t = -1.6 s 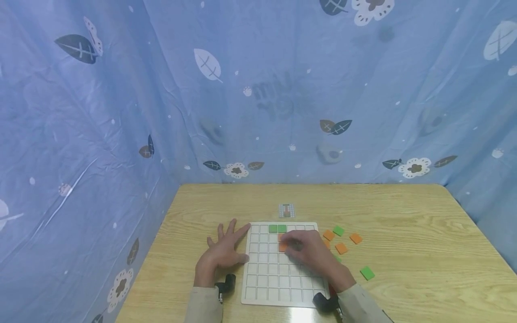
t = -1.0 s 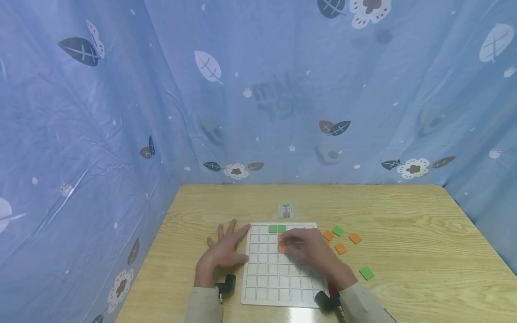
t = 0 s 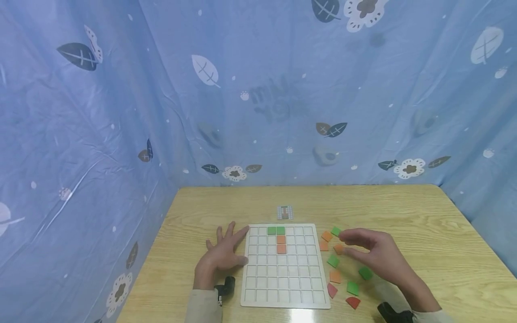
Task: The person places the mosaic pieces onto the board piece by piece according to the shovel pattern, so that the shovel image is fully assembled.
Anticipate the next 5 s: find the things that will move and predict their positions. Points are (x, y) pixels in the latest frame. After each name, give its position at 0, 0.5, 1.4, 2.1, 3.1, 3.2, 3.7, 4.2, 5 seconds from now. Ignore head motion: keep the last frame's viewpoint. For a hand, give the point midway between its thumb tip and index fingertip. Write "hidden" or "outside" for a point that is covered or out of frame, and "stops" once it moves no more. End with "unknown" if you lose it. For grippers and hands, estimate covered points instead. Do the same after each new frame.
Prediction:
green square tile: (365, 273) (365, 273) (367, 273) (367, 273) (360, 243) (354, 239) (333, 218) (317, 209) (297, 216)
right hand: (343, 246) (366, 265) (369, 273) (371, 274) (365, 244) (360, 240) (338, 220) (323, 209) (301, 215)

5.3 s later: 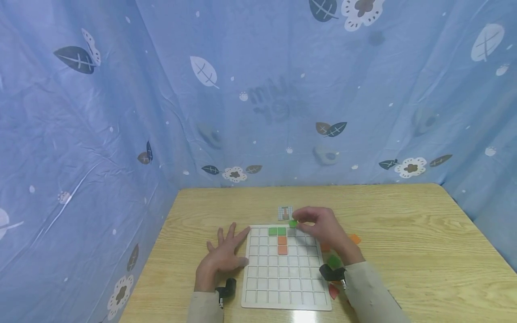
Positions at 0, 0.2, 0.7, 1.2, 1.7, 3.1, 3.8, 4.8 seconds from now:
orange square tile: (355, 239) (355, 239) (355, 239) (355, 239) (355, 239) (355, 239) (359, 241) (365, 247)
right hand: (296, 224) (295, 227) (293, 230) (292, 230) (294, 229) (351, 232) (360, 238) (367, 248)

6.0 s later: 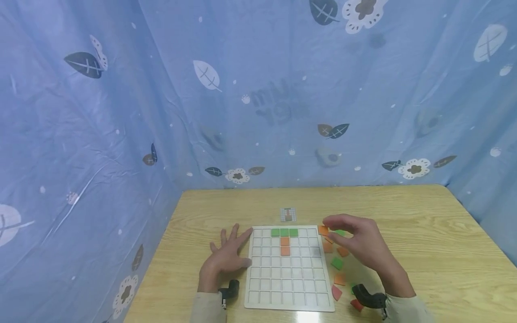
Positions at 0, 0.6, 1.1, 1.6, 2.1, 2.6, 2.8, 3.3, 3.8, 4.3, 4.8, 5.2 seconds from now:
orange square tile: (323, 230) (295, 244) (290, 251) (288, 257) (287, 262) stops
right hand: (327, 232) (300, 246) (293, 253) (290, 258) (289, 261) (286, 262) (287, 261) (287, 260) (313, 242) (344, 237) (346, 245) (344, 248)

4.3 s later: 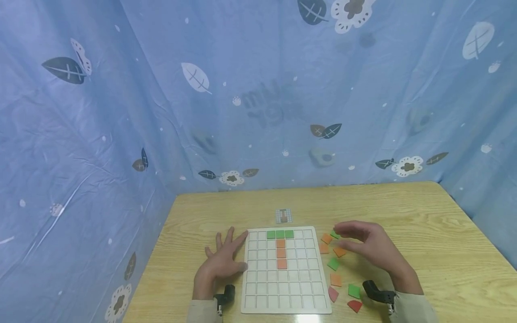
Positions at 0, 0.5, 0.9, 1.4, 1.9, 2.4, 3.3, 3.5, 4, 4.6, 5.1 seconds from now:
orange square tile: (340, 252) (340, 252) (340, 252) (340, 252) (339, 248) (333, 240) (293, 251) (286, 255) (276, 266) (273, 274) (271, 275)
right hand: (339, 238) (341, 245) (340, 249) (341, 250) (339, 249) (337, 239) (297, 253) (290, 256) (279, 267) (274, 275) (272, 276)

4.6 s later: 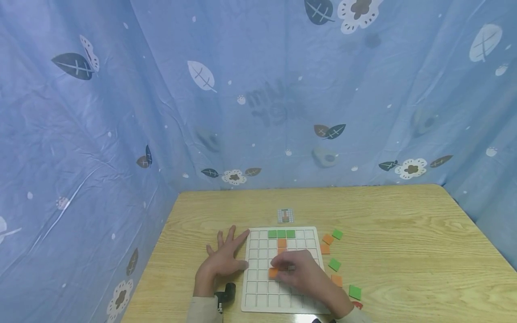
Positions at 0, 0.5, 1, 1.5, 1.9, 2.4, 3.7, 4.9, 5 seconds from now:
right hand: (275, 274) (273, 275) (273, 276) (273, 275) (273, 275) (273, 274) (278, 266) (342, 268) (343, 270)

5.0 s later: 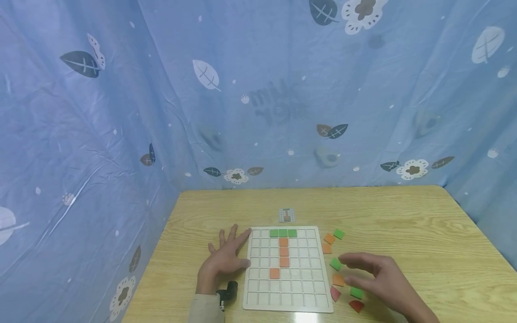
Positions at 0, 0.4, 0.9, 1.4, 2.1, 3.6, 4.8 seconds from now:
orange square tile: (338, 280) (338, 280) (338, 280) (338, 280) (338, 280) (340, 272) (317, 260)
right hand: (345, 269) (347, 277) (344, 280) (342, 281) (341, 282) (343, 272) (321, 262)

